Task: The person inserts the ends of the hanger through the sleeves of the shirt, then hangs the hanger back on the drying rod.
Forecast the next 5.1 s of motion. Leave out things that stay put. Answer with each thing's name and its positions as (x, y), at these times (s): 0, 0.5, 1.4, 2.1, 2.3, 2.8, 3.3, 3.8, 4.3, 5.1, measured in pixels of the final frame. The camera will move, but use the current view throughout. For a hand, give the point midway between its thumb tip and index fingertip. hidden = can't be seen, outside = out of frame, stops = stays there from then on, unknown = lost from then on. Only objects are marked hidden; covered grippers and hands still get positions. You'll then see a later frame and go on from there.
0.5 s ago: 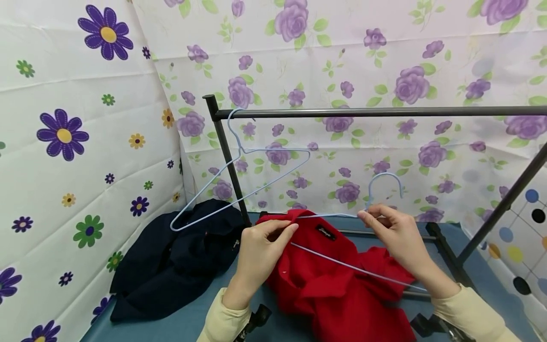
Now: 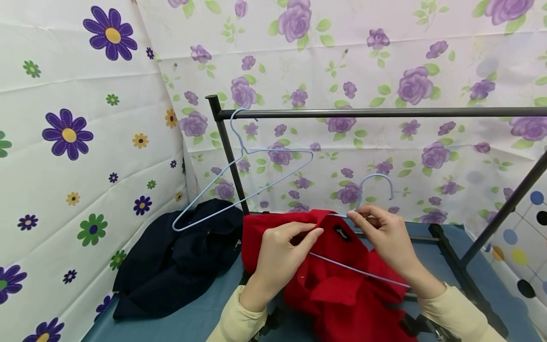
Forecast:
light blue wire hanger: (355, 216) (353, 213) (374, 213) (374, 212) (370, 215) (360, 216) (356, 215) (353, 216) (347, 219) (345, 219)
red collared shirt: (338, 280) (335, 276) (331, 266) (333, 268) (333, 270) (337, 273) (336, 273) (333, 275) (332, 276) (335, 281)
left hand: (317, 228) (335, 230) (279, 204) (281, 211) (290, 209) (305, 207) (319, 208) (321, 222) (325, 230) (329, 229)
right hand: (346, 216) (346, 213) (364, 216) (366, 217) (361, 220) (351, 221) (347, 218) (343, 220) stops

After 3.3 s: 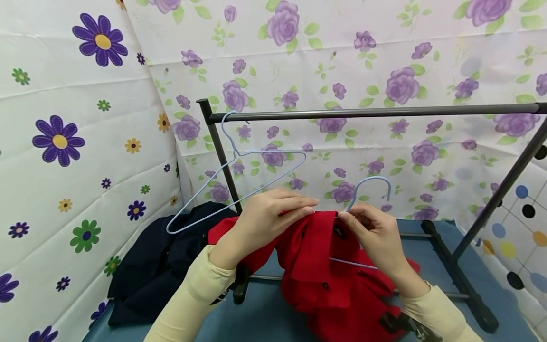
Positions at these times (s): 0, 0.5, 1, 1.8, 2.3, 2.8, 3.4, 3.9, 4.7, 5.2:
light blue wire hanger: (346, 213) (343, 214) (337, 217) (335, 218) (324, 219) (306, 201) (297, 188) (298, 188) (276, 189) (268, 196)
red collared shirt: (327, 271) (324, 272) (324, 273) (327, 278) (330, 279) (323, 270) (319, 261) stops
left hand: (309, 207) (311, 221) (315, 228) (320, 228) (309, 221) (293, 204) (285, 194) (286, 194) (266, 194) (258, 203)
right hand: (337, 217) (333, 218) (328, 221) (331, 219) (358, 206) (378, 216) (350, 240) (339, 240) (363, 231) (370, 226)

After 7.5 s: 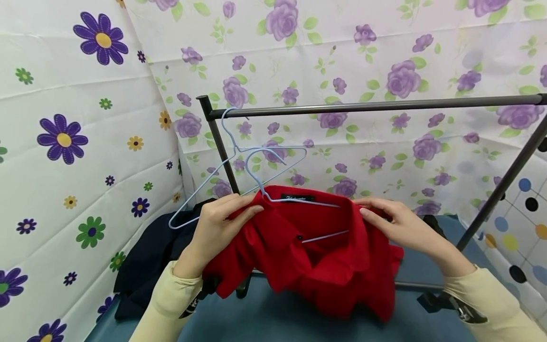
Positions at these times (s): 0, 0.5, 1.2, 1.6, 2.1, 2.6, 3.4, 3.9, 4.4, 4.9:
light blue wire hanger: (268, 199) (271, 202) (265, 198) (272, 201) (291, 206) (306, 195) (322, 192) (326, 189) (309, 147) (320, 117)
red collared shirt: (312, 258) (313, 261) (314, 258) (317, 260) (320, 263) (321, 261) (318, 261) (320, 257) (327, 226) (335, 202)
left hand: (258, 206) (260, 209) (255, 205) (263, 208) (278, 212) (272, 208) (249, 228) (250, 223) (242, 206) (257, 195)
right hand: (351, 208) (358, 207) (359, 214) (352, 213) (345, 216) (359, 212) (375, 211) (380, 208) (415, 202) (382, 227)

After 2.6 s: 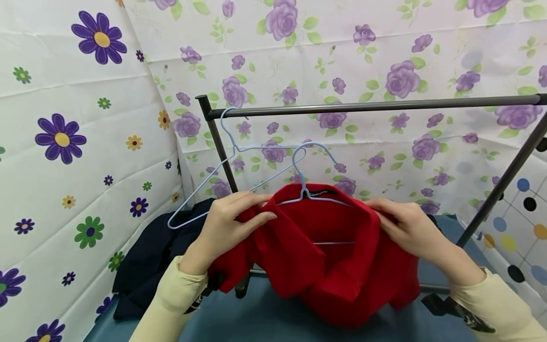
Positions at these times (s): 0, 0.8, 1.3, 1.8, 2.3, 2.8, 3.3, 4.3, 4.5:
light blue wire hanger: (305, 195) (322, 192) (325, 189) (308, 147) (320, 117) (333, 118) (326, 129) (368, 149) (369, 144)
red collared shirt: (320, 261) (317, 261) (319, 257) (327, 227) (334, 202) (346, 206) (338, 212) (371, 228) (373, 224)
left hand: (271, 208) (248, 228) (249, 223) (242, 206) (257, 195) (272, 195) (281, 193) (325, 193) (327, 189)
right hand: (359, 212) (374, 211) (379, 208) (414, 202) (381, 227) (394, 229) (387, 234) (406, 242) (413, 241)

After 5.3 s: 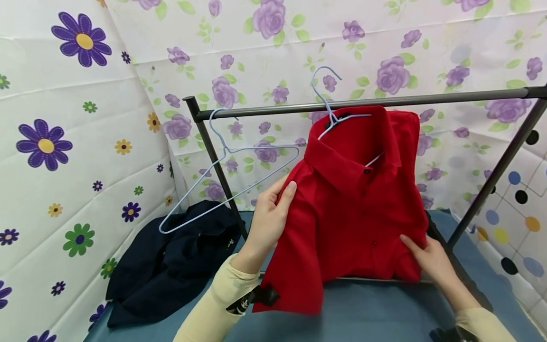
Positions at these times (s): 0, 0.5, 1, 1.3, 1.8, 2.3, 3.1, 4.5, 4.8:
light blue wire hanger: (333, 121) (349, 115) (339, 118) (338, 127) (357, 138) (387, 133) (444, 143) (486, 134) (480, 135)
red collared shirt: (350, 207) (356, 202) (346, 203) (351, 206) (369, 213) (391, 205) (418, 219) (443, 217) (445, 221)
left hand: (295, 177) (306, 178) (298, 180) (305, 182) (326, 190) (354, 186) (414, 193) (500, 223) (501, 239)
right hand: (396, 236) (388, 204) (365, 205) (394, 214) (413, 211) (433, 201) (456, 223) unknown

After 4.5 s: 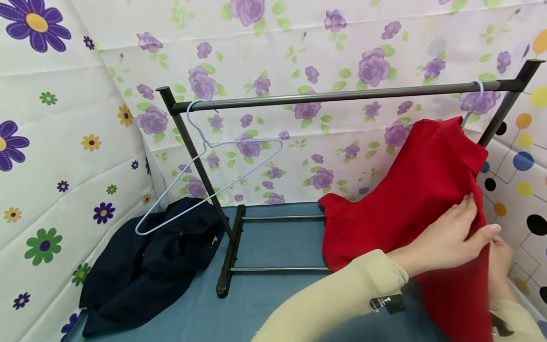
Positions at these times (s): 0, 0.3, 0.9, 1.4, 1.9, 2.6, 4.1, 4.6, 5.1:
red collared shirt: (423, 209) (425, 213) (413, 216) stops
navy blue shirt: (151, 264) (151, 264) (151, 264) (151, 264) (151, 264) (152, 266) (166, 259) (167, 260) (175, 263)
left hand: (473, 212) (474, 227) (449, 244) (354, 242) (269, 253) (169, 226) (157, 241) (162, 246) (172, 249)

